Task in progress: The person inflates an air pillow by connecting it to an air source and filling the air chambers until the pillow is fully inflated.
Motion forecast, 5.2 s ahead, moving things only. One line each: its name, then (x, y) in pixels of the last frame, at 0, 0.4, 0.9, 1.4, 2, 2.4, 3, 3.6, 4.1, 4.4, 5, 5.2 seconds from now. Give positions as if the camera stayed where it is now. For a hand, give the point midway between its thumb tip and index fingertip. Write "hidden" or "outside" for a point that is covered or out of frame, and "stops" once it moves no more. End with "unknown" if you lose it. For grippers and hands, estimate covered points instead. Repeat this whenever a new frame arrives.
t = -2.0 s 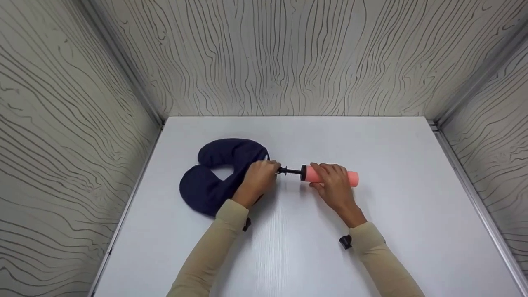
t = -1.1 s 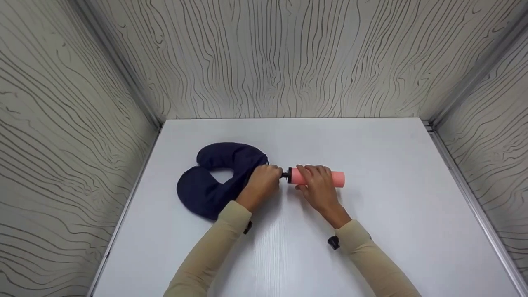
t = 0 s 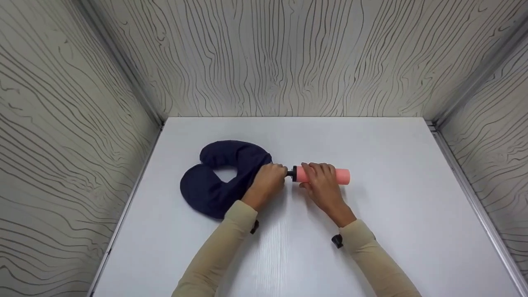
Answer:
navy U-shaped air pillow: (236, 185) (229, 182) (230, 183) (233, 184) (225, 182) (235, 184) (226, 181) (236, 184) (232, 183) (228, 182) (236, 184) (234, 183)
pink and black hand pump: (311, 175) (321, 173) (321, 175) (310, 176) (324, 177) (312, 178) (329, 174) (316, 178) (322, 176) (336, 178) (313, 180) (316, 178)
left hand: (286, 182) (279, 178) (281, 181) (284, 180) (275, 178) (286, 183) (277, 175) (287, 183) (284, 179) (279, 179) (288, 184) (285, 183)
right hand: (308, 181) (321, 179) (320, 182) (310, 183) (319, 183) (309, 183) (326, 180) (313, 183) (319, 182) (330, 185) (309, 186) (312, 185)

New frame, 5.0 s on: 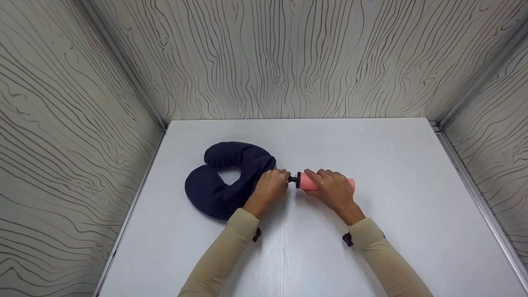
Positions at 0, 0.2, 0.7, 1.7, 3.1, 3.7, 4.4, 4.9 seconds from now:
navy U-shaped air pillow: (238, 186) (237, 185) (225, 184) (233, 184) (231, 185) stops
pink and black hand pump: (315, 181) (319, 180) (335, 180) (327, 176) (330, 176) (309, 172) (323, 175) (304, 173)
left hand: (290, 186) (287, 184) (277, 182) stops
right hand: (312, 187) (315, 187) (329, 186) (323, 183) (325, 182) (306, 180) (320, 182) (302, 180)

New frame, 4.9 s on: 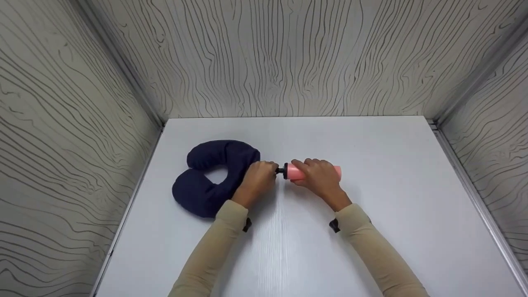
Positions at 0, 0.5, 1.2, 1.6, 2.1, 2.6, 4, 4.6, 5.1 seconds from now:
pink and black hand pump: (303, 172) (333, 170) (307, 171) (314, 171) (336, 171) (309, 173) (314, 174) (309, 172) (334, 171)
right hand: (300, 178) (328, 177) (305, 178) (311, 178) (330, 179) (305, 179) (310, 180) (306, 178) (330, 178)

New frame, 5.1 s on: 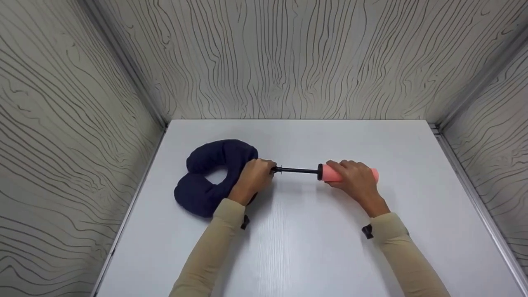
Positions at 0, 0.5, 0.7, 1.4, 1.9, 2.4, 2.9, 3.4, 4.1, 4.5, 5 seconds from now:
pink and black hand pump: (337, 173) (321, 179) (313, 177) (324, 175) (339, 177) (311, 176) (318, 174) (340, 175) (311, 177) (318, 177) (342, 177)
right hand: (332, 181) (316, 185) (309, 184) (321, 182) (333, 183) (307, 182) (315, 182) (335, 182) (307, 183) (314, 183) (337, 184)

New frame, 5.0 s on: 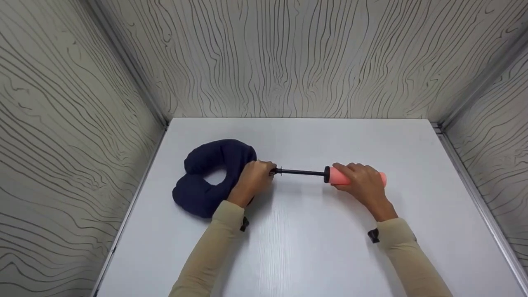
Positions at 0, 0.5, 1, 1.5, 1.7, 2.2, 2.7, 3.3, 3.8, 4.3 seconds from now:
navy U-shaped air pillow: (225, 185) (232, 186) (233, 185) (227, 184) (226, 184) (236, 185) stops
pink and black hand pump: (343, 176) (317, 177) (316, 174) (338, 174) (339, 175) (316, 175) (323, 175) (332, 178) (316, 177) (329, 176)
left hand: (279, 179) (285, 183) (287, 181) (282, 177) (281, 179) (289, 182) (290, 180) (287, 182) (290, 184) (288, 180)
right hand: (338, 183) (313, 183) (312, 181) (332, 181) (333, 182) (312, 182) (319, 182) (327, 184) (311, 182) (324, 182)

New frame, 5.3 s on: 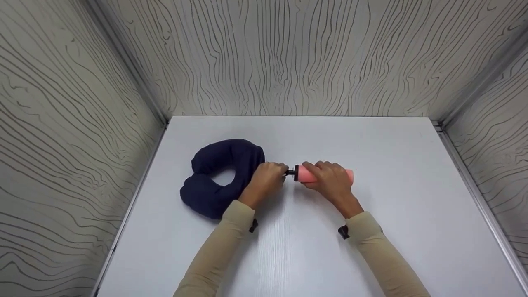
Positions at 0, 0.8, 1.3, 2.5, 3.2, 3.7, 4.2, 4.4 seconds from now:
pink and black hand pump: (314, 174) (331, 177) (312, 175) (315, 176) (329, 173) (321, 174) (313, 172) (323, 173)
right hand: (310, 180) (325, 182) (309, 180) (312, 181) (324, 180) (316, 180) (310, 179) (319, 179)

